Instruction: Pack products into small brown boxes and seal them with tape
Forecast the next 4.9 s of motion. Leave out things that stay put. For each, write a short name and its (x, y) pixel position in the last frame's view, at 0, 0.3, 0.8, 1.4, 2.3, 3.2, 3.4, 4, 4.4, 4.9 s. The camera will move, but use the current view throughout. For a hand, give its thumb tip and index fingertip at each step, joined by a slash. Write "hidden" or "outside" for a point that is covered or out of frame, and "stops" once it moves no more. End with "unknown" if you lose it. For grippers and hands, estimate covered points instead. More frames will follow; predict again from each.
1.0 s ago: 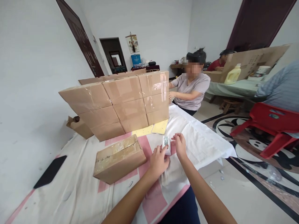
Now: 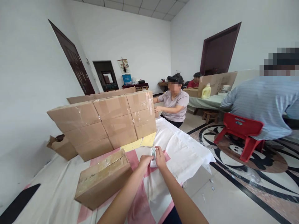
left hand: (154, 150)/(154, 152) (155, 151)/(154, 156) (156, 155)/(155, 159) (156, 161)/(150, 160) (156, 163)/(153, 160) (157, 162)/(153, 161) (156, 161)/(153, 160) (154, 160)/(152, 159) (154, 161)/(150, 162) (156, 166)/(149, 167)

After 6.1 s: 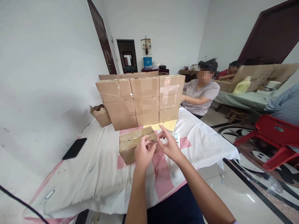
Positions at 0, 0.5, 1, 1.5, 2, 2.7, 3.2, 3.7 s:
small taped brown cardboard box: (134, 144) (134, 144) (134, 144) (137, 145) (140, 143) (196, 138) (189, 112) (184, 108)
strip of clear tape: (154, 141) (141, 136) (141, 136) hidden hidden hidden hidden hidden
left hand: (154, 143)/(149, 137) (142, 144)/(139, 137) (149, 145)/(149, 140) (150, 147)/(149, 143) (148, 148)/(146, 146) (131, 143)/(133, 144) unknown
right hand: (159, 139)/(160, 124) (146, 133)/(141, 121) (147, 134)/(140, 123) (147, 134)/(141, 125) (155, 150)/(157, 130) (206, 149)/(217, 137) (187, 117)/(195, 111) (109, 127)/(107, 122)

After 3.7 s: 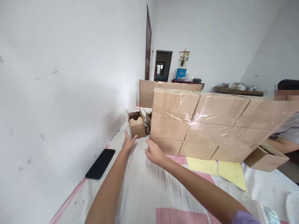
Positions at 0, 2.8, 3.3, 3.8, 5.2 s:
small brown box with torn flaps: (137, 125) hidden hidden (206, 193) (206, 197)
white and red product packet: hidden outside outside (201, 184) hidden
right hand: (147, 150)/(144, 140) outside outside (212, 183)/(212, 188) (257, 213)/(241, 180)

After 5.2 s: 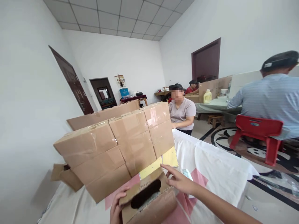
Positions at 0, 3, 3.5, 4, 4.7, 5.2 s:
small brown box with torn flaps: (148, 200) (147, 199) (165, 174) stops
left hand: (124, 199)/(124, 194) (115, 210)/(118, 211) unknown
right hand: (169, 182)/(160, 165) (197, 172)/(199, 181) (195, 177)/(197, 182) (195, 175)/(198, 183) (195, 170)/(195, 177) (189, 161)/(185, 169)

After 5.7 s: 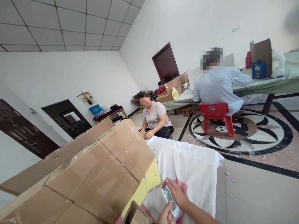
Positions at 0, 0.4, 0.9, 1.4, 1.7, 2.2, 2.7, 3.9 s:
left hand: (171, 197)/(167, 212) (172, 201)/(168, 214) (173, 206)/(170, 220) (174, 210)/(174, 211) (174, 211)/(176, 219) (176, 213)/(179, 219) (176, 212)/(178, 216) unknown

